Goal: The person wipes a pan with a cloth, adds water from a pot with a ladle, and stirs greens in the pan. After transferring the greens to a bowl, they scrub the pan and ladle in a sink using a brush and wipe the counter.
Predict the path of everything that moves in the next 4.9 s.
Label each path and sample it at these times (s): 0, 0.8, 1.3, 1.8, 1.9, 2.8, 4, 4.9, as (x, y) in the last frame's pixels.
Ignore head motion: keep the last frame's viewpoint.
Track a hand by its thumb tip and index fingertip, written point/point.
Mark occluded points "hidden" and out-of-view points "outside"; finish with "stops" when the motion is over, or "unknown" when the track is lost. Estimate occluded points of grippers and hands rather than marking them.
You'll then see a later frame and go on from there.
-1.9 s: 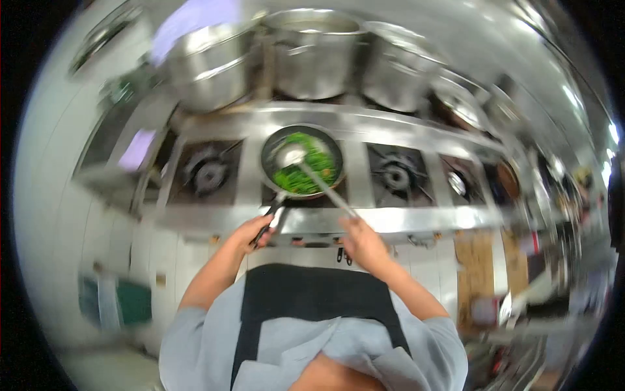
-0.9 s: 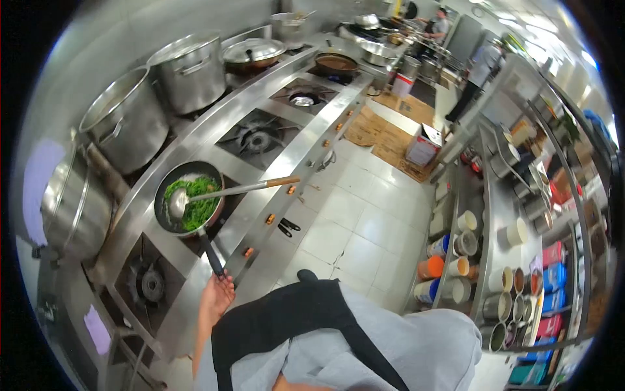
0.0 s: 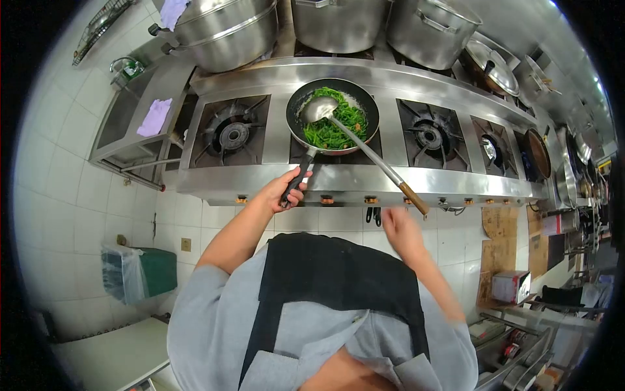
long steel ladle with wooden grip: (359, 144) (352, 142) (344, 148) (351, 152) (342, 157) (342, 159) (348, 157) (351, 152)
pile of leafy greens: (336, 124) (318, 124) (315, 126) (323, 116) (319, 120) (309, 129) (314, 128) (313, 118)
left hand: (298, 164)/(309, 171) (281, 158)/(288, 164) (281, 158)/(286, 165) (287, 160)/(295, 167) (287, 159)/(295, 166) (287, 160)/(294, 168) (283, 157)/(287, 165) (279, 156)/(281, 152)
right hand: (382, 215)/(386, 215) (378, 185)/(378, 161) (366, 191)/(367, 167) (365, 202)/(366, 173) (357, 197)/(357, 168) (346, 194)/(351, 172) (357, 184)/(356, 164) (354, 195)/(360, 171)

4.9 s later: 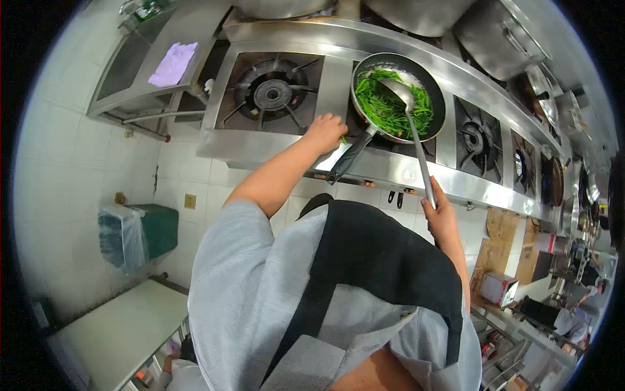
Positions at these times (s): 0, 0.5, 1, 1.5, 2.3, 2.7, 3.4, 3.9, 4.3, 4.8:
red frying pan with black handle: (397, 98) (397, 98) (398, 99) (399, 100) (399, 100) (398, 99) (399, 115) (404, 103) (398, 104) (398, 103)
long steel ladle with wooden grip: (419, 150) (447, 145) (443, 176) (429, 161) (435, 133) (445, 157) (521, 149) (495, 147) (433, 157) (425, 173)
pile of leafy greens: (392, 104) (410, 109) (390, 104) (388, 106) (399, 98) (415, 131) (418, 115) (409, 110) (402, 119) (406, 113)
left hand: (338, 134)/(341, 130) (389, 100)/(387, 91) (376, 161)/(369, 164) (359, 154)/(363, 158) (359, 153)/(364, 155) (357, 151)/(355, 153) (374, 175)/(362, 183) (381, 158)/(369, 165) (362, 159)/(359, 172) (362, 157)/(360, 170)
right hand: (423, 201)/(432, 177) (445, 188)/(459, 164) (458, 208)/(447, 186) (435, 210)/(440, 183) (436, 174)/(445, 148) (469, 209)/(464, 182) (486, 243)/(510, 214) (474, 234)/(492, 203) (445, 213)/(455, 185) (435, 218)/(444, 189)

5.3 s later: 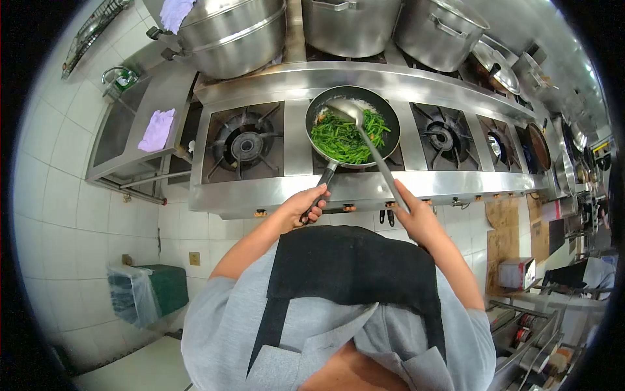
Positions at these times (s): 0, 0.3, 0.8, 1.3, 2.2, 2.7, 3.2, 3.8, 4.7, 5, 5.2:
long steel ladle with wooden grip: (377, 157) (386, 175) (389, 148) (378, 172) (391, 176) (393, 163) (391, 163) (396, 163) (404, 178) (391, 186) (391, 160)
pile of leafy greens: (349, 135) (352, 134) (350, 130) (358, 135) (336, 137) (353, 119) (371, 121) (364, 131) (345, 138) (365, 129) (363, 127)
left hand: (325, 183)/(327, 193) (325, 182)/(327, 193) (327, 178)/(328, 190) (326, 178)/(327, 189) (323, 178)/(325, 188) (319, 175)/(321, 185) (318, 173)/(320, 182) (307, 166)/(309, 175) (321, 177)/(326, 183) stops
right hand: (397, 209)/(398, 178) (419, 230)/(412, 197) (405, 191)/(402, 162) (398, 212)/(397, 184) (412, 220)/(408, 191) (408, 205)/(408, 178) (404, 189)/(401, 167) (444, 199)/(429, 175) (429, 216)/(423, 194) (419, 229)/(414, 206) (410, 200)/(412, 175)

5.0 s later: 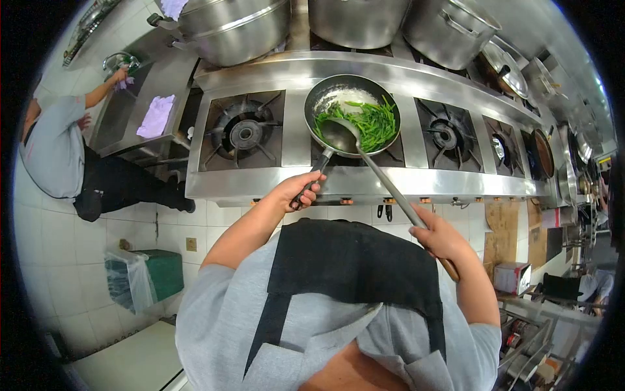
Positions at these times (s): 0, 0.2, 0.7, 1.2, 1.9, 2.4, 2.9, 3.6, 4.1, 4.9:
long steel ladle with wooden grip: (389, 184) (390, 156) (374, 160) (372, 168) (379, 166) (379, 173) (372, 158) (458, 133) (426, 153) (408, 177)
pile of leafy greens: (364, 123) (363, 121) (341, 125) (352, 114) (347, 133) (358, 129) (351, 135) (355, 122) (358, 129) (360, 139)
left hand: (317, 170)/(323, 177) (317, 168)/(323, 176) (331, 176)/(335, 184) (316, 172)/(322, 179) (316, 173)/(321, 178) (314, 174)/(320, 179) (321, 186)/(317, 190) (334, 149)/(327, 155) (335, 173)/(329, 179) (329, 178)/(333, 188)
right hand: (414, 231)/(410, 206) (407, 199)/(411, 173) (390, 207)/(389, 187) (393, 224)/(397, 194) (408, 225)/(410, 191) (406, 222)/(407, 193) (391, 211)/(396, 184) (451, 238)/(467, 198) (428, 233)/(440, 196) (418, 215)/(422, 190)

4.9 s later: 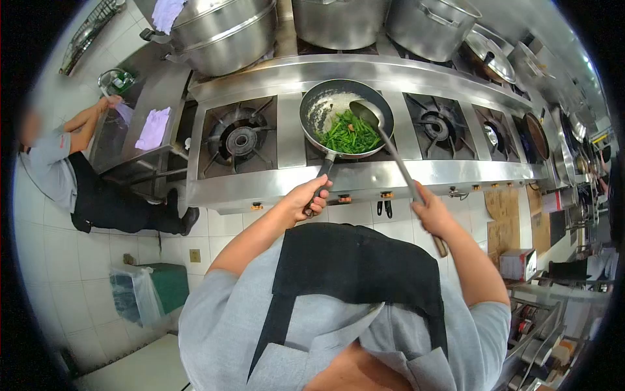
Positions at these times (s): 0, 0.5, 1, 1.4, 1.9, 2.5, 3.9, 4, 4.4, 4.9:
long steel ladle with wooden grip: (401, 166) (389, 167) (383, 151) (374, 147) (368, 150) (364, 157) (374, 147) (383, 150) (373, 154) (388, 143)
pile of leafy greens: (352, 134) (344, 135) (352, 124) (348, 124) (339, 130) (341, 129) (340, 124) (347, 124) (353, 124) (352, 127)
left hand: (324, 174)/(329, 183) (325, 176)/(329, 184) (322, 174)/(327, 182) (319, 172)/(323, 180) (312, 167)/(316, 176) (314, 168)/(317, 178) (310, 166)/(315, 175) stops
right hand: (415, 203)/(416, 178) (414, 204)/(411, 179) (398, 188)/(397, 162) (387, 182)/(390, 155) (391, 199)/(393, 174) (381, 195)/(382, 170) (386, 180)/(388, 155) (393, 187)/(398, 162) (384, 189)/(386, 166) (399, 178)/(405, 151)

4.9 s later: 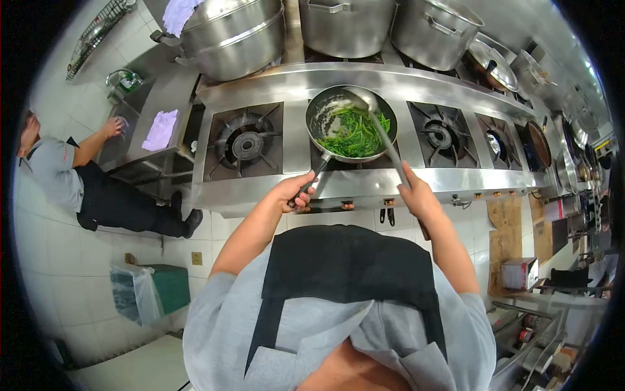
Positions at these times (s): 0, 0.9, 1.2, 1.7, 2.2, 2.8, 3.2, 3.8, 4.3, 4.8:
red frying pan with black handle: (352, 123) (350, 122) (350, 124) (349, 124) (349, 125) (350, 125) (348, 124) (346, 131) (357, 108) (344, 125)
long steel ladle with wooden grip: (391, 150) (374, 170) (380, 157) (377, 169) (368, 177) (374, 162) (361, 158) (390, 141) (443, 122) (413, 148)
pile of leafy greens: (356, 134) (347, 123) (343, 129) (333, 139) (346, 133) (343, 131) (347, 135) (347, 144) (355, 116) (343, 133)
left hand: (312, 170)/(316, 179) (311, 169)/(316, 177) (311, 169)/(315, 178) (311, 169)/(314, 179) (312, 170)/(315, 179) (311, 169)/(312, 179) (308, 168)/(312, 174) (320, 179)/(310, 187) (339, 139)/(331, 147) (325, 180)/(318, 182)
right hand: (402, 184)/(407, 158) (397, 215)/(399, 189) (390, 194)/(396, 172) (400, 222)/(402, 194) (389, 218)/(389, 193) (382, 195)/(386, 171) (383, 194)/(382, 166) (411, 213)/(421, 181) (439, 205)/(450, 174) (420, 208)/(427, 183)

